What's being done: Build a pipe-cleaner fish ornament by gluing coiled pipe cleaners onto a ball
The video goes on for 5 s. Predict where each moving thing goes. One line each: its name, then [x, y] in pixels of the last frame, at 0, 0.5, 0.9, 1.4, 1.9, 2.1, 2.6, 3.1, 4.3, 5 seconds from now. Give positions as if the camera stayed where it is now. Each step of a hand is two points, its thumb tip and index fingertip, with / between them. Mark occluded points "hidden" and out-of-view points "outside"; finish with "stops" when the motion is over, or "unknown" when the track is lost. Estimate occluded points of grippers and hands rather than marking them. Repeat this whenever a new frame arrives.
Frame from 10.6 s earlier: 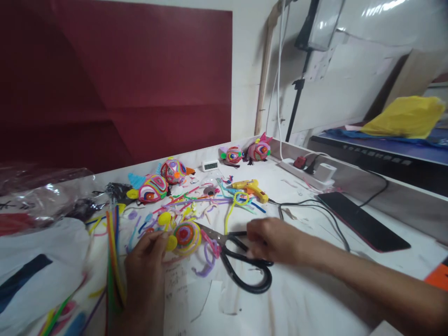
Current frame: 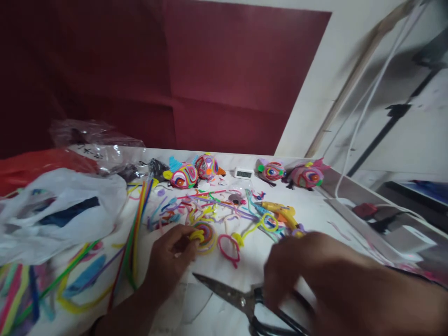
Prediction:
yellow coiled pipe cleaner: [197, 236] [203, 243] [205, 245] [210, 253] [212, 254] [211, 254] [209, 252] [208, 249] [211, 258] [210, 255]
left hand: [198, 241]/[197, 237] [206, 252]/[207, 246] [207, 254]/[204, 247] [212, 256]/[211, 260] [211, 255]/[209, 264] [210, 254]/[208, 264] [208, 252]/[208, 261] [207, 249]/[206, 258] [209, 254]/[207, 262] [208, 251]/[205, 259]

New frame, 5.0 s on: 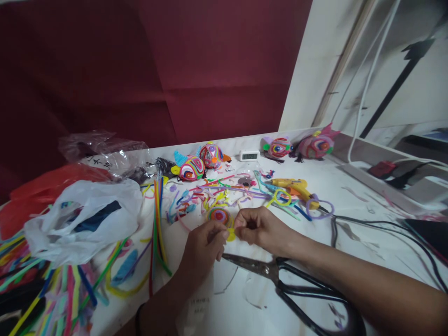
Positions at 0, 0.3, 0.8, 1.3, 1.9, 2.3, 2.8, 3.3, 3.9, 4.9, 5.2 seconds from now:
yellow coiled pipe cleaner: [230, 234] [230, 231] [228, 229] [227, 228] [229, 229] [231, 233] [228, 228] [225, 227] [227, 230] [229, 232] [227, 226]
right hand: [238, 234]/[239, 235] [236, 232]/[236, 232] [235, 232]/[234, 229] [234, 231]/[234, 230] [239, 233]/[236, 231] [242, 235]/[237, 233] [234, 231]/[232, 229] [232, 231]/[232, 230] [232, 229]/[231, 231] [234, 230]/[234, 236] [228, 230]/[234, 235]

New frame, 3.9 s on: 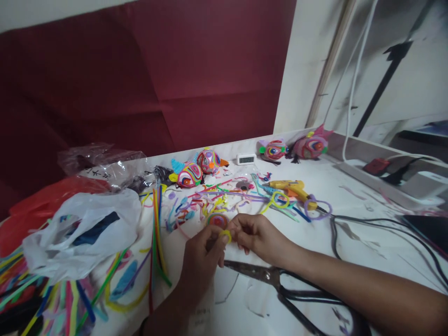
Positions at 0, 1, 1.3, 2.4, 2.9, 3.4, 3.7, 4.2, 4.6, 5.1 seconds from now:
yellow coiled pipe cleaner: [225, 236] [227, 238] [224, 233] [230, 239] [272, 225] [278, 230] hidden hidden hidden hidden
ball covered in rainbow coils: [218, 222] [218, 222] [218, 222] [218, 222] [218, 222] [218, 222] [219, 227] [216, 225] [226, 210] [232, 214]
white paper receipt: [204, 311] [204, 311] [204, 311] [204, 311] [204, 311] [204, 283] [203, 298] [194, 287] [181, 263] [194, 250]
left hand: [228, 236]/[226, 244] [229, 233]/[224, 245] [230, 235]/[225, 249] [222, 233]/[225, 245] [208, 224]/[206, 221] [211, 279]/[203, 266] [205, 318]/[208, 285] [192, 306]/[201, 286] [175, 285]/[185, 276] [180, 285]/[187, 270]
right hand: [231, 235]/[230, 238] [232, 236]/[233, 242] [225, 237]/[232, 241] [231, 239]/[240, 242] [277, 221]/[275, 226] [265, 215]/[257, 215] [232, 244]/[222, 220] [222, 247]/[208, 221] [233, 226]/[223, 202] [260, 262]/[248, 241]

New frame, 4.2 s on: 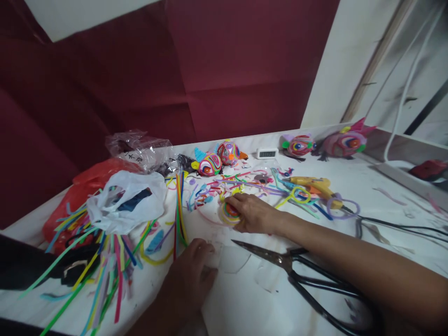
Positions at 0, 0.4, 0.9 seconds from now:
ball covered in rainbow coils: [232, 209] [243, 197] [249, 200]
white paper receipt: [212, 252] [202, 233] [214, 223]
left hand: [208, 269]/[217, 255] [195, 251]/[204, 246] [200, 251]/[205, 240]
right hand: [237, 228]/[225, 204] [249, 212]/[241, 190] [273, 244]/[262, 225]

